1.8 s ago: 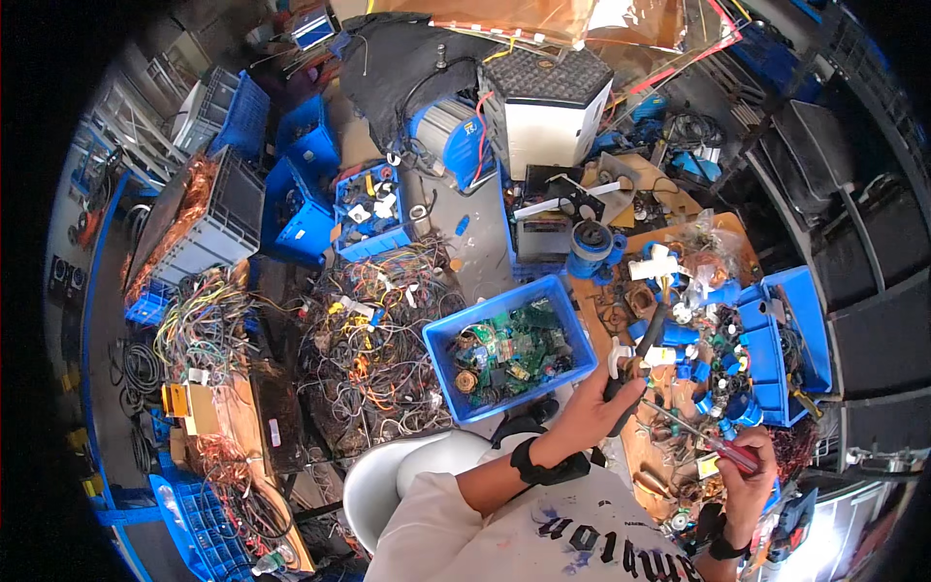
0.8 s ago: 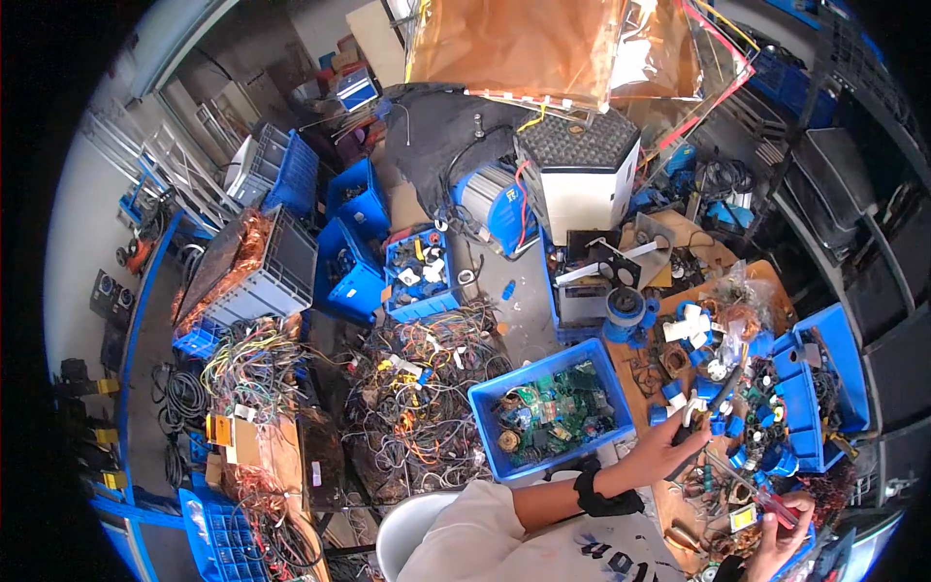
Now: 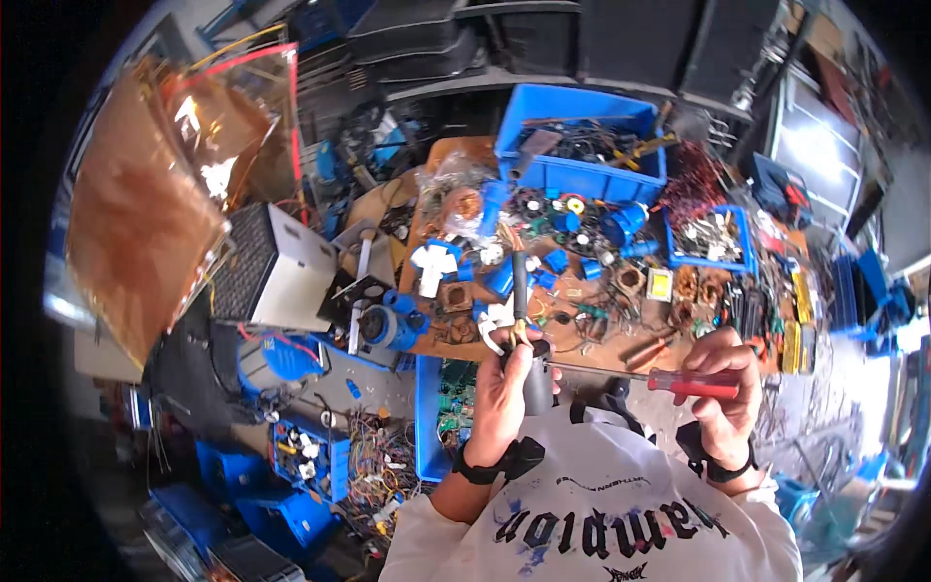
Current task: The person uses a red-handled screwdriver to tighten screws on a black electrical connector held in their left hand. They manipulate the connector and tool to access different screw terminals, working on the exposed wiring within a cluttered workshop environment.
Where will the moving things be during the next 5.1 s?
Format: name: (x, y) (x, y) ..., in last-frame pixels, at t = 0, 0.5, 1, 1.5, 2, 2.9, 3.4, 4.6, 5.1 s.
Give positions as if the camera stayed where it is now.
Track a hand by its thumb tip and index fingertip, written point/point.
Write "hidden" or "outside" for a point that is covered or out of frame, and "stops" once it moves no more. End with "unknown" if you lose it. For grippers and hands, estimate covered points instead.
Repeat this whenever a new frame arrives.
black electrical connector with cable stub: (534, 378) (568, 372) (562, 364) (564, 374) (557, 373) (541, 363) stops
red-handled screwdriver: (662, 381) (698, 384) (691, 375) (687, 393) (671, 406) (650, 399) (642, 410) (641, 396) (640, 408)
left hand: (519, 345)/(535, 335) (558, 335)/(572, 330) (541, 323)/(561, 314) (541, 335)/(563, 325) (540, 348)/(546, 324) (530, 335)/(532, 317) (536, 350)/(529, 324) (519, 327)/(527, 313) (515, 324)/(532, 316)
right hand: (691, 410)/(708, 372) (722, 410)/(753, 384) (717, 401)/(731, 387) (716, 417)/(727, 411) (693, 426)/(702, 411) (669, 425)/(668, 396) (662, 436)/(653, 408) (657, 417)/(662, 392) (649, 443)/(680, 419)

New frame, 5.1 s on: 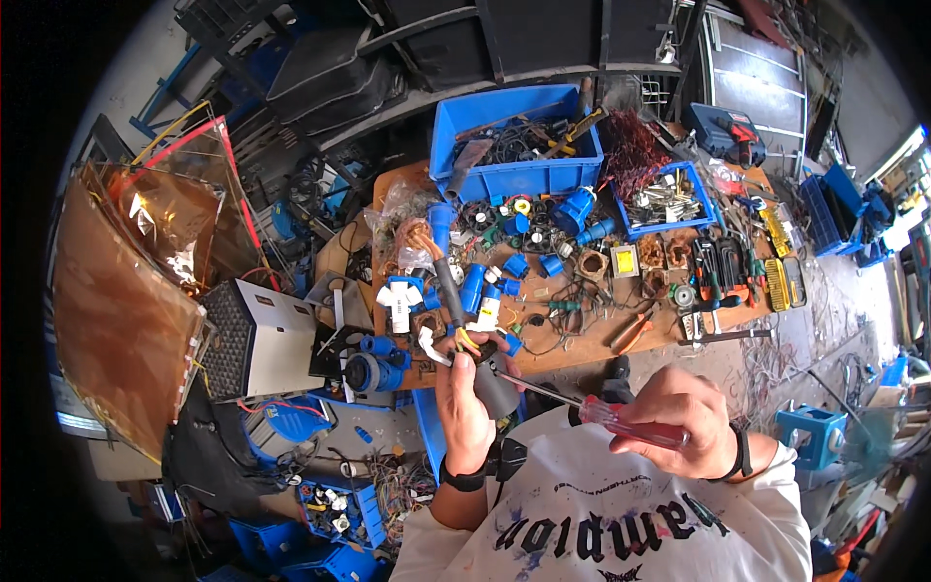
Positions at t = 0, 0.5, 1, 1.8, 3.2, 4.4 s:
black electrical connector with cable stub: (492, 381) (505, 375) (591, 363) (700, 343) (729, 340) (724, 349)
red-handled screwdriver: (594, 410) (608, 405) (709, 375) (805, 337) (831, 323) (828, 333)
left hand: (458, 353)/(478, 339) (465, 348)/(494, 333) (554, 338)/(570, 322) (672, 317)/(680, 303) (711, 316)/(711, 300) (705, 324)/(706, 307)
right hand: (615, 442)/(636, 415) (637, 438)/(645, 407) (735, 430)/(745, 394) (819, 366)/(830, 346) (853, 373)/(844, 327) (840, 363)/(850, 330)

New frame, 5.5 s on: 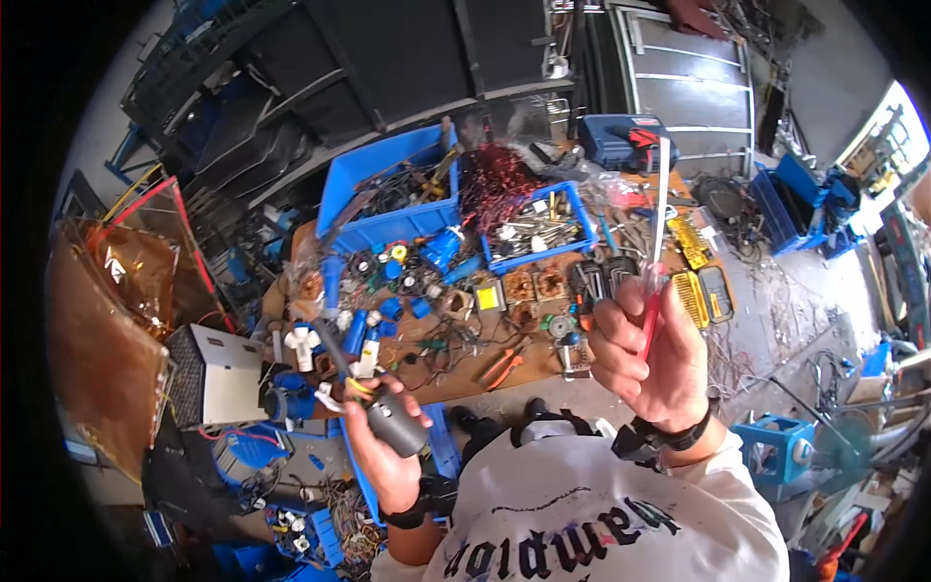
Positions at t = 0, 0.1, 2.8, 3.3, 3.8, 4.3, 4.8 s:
red-handled screwdriver: (655, 276) (678, 274) hidden hidden hidden (536, 381) (521, 428)
right hand: (675, 278)/(639, 318) (695, 270)/(665, 321) unknown

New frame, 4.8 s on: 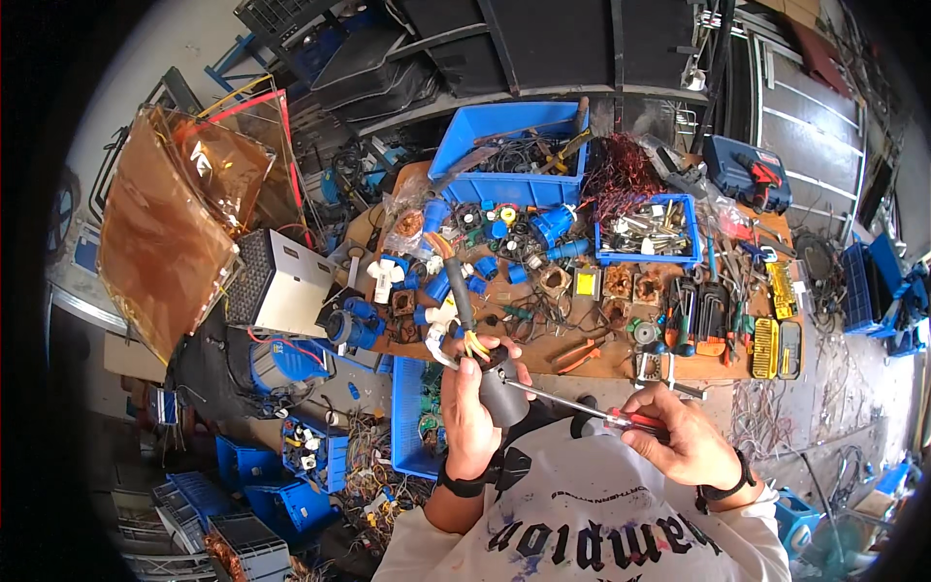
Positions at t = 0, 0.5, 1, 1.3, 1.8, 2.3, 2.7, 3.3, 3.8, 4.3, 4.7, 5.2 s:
black electrical connector with cable stub: (499, 387) (505, 386) (505, 393) (500, 394) (495, 396) (497, 402) (493, 406) (494, 403) (495, 395) (501, 389) (493, 387) (445, 376)
red-handled screwdriver: (614, 418) (621, 419) (622, 416) (618, 415) (612, 413) (608, 428) (601, 434) (607, 426) (604, 416) (614, 401) (607, 394) (547, 375)
left hand: (461, 361)/(493, 343) (492, 374)/(495, 348) (483, 369)/(496, 351) (473, 367)/(492, 351) (459, 370)/(484, 353) (463, 376)/(491, 357) (460, 380)/(487, 361) (460, 379)/(487, 359) (462, 371)/(486, 353) (468, 364)/(495, 348) (459, 365)/(485, 347) (414, 354)/(439, 342)
right hand: (627, 441)/(635, 413) (634, 439)/(640, 419) (640, 436)/(643, 411) (640, 441)/(658, 418) (636, 451)/(660, 412) (628, 479)/(657, 435) (631, 475)/(663, 440) (640, 456)/(660, 440) (639, 465)/(658, 419) (647, 438)/(665, 403) (658, 416)/(656, 391) (588, 386)/(599, 364)

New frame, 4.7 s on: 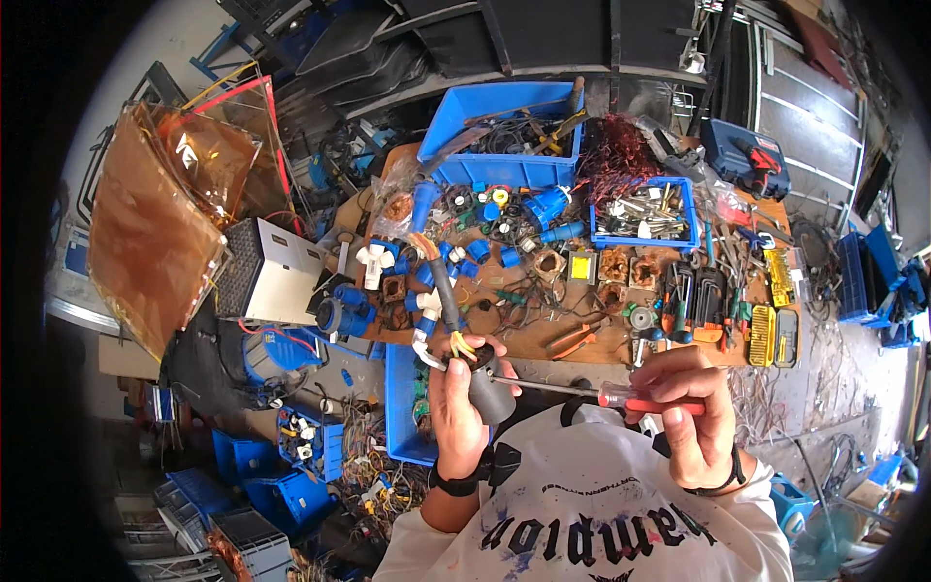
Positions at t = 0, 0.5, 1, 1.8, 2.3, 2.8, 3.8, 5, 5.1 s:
black electrical connector with cable stub: (489, 384) (438, 372) (373, 334) (348, 316) (344, 316) (345, 319) (336, 325) (345, 335) (345, 336)
red-handled screwdriver: (611, 396) (547, 373) (427, 346) (385, 343) (379, 342) (366, 345) (382, 350) (362, 373) (361, 374)
left hand: (452, 361)/(479, 341) (405, 350)/(431, 335) (350, 308)/(378, 301) (332, 288)/(358, 285) (326, 290)/(353, 285) (329, 291)/(357, 287) (319, 300)/(346, 295) (328, 309)/(354, 303) (330, 311)/(356, 305)
right hand: (665, 420)/(663, 394) (591, 387)/(601, 362) (442, 379)/(475, 348) (396, 367)/(410, 349) (385, 369)/(403, 350) (367, 383)/(397, 354) (390, 370)/(414, 351) (355, 410)/(371, 384) (352, 412)/(368, 384)

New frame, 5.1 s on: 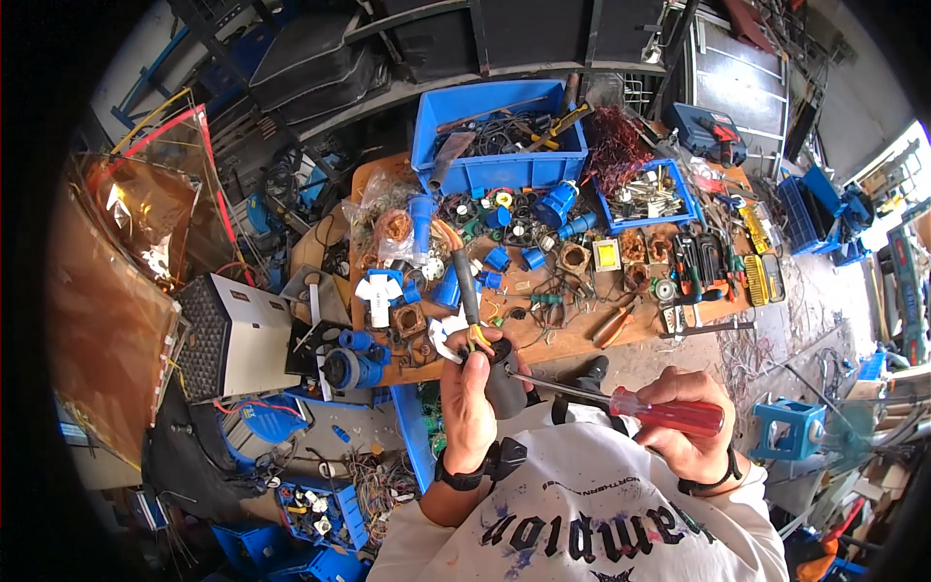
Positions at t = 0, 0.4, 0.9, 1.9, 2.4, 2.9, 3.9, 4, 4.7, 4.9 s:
black electrical connector with cable stub: (502, 380) (502, 386) (498, 388) (486, 378) stops
red-handled screwdriver: (621, 403) (619, 421) (615, 416) (606, 395) (604, 387) (604, 379) (607, 373) (607, 374) (608, 382) (606, 392)
left hand: (475, 353)/(494, 337) (479, 360)/(496, 343) (475, 359)/(491, 344) (457, 351)/(476, 335) (456, 346)/(473, 331) unknown
right hand: (629, 451)/(648, 407) (636, 457)/(653, 414) (644, 457)/(655, 423) (631, 421)/(638, 406) (628, 414)/(642, 382) (631, 400)/(641, 371) (637, 393)/(652, 363) (637, 391)/(650, 363) (630, 399)/(637, 371) (624, 406)/(632, 376)

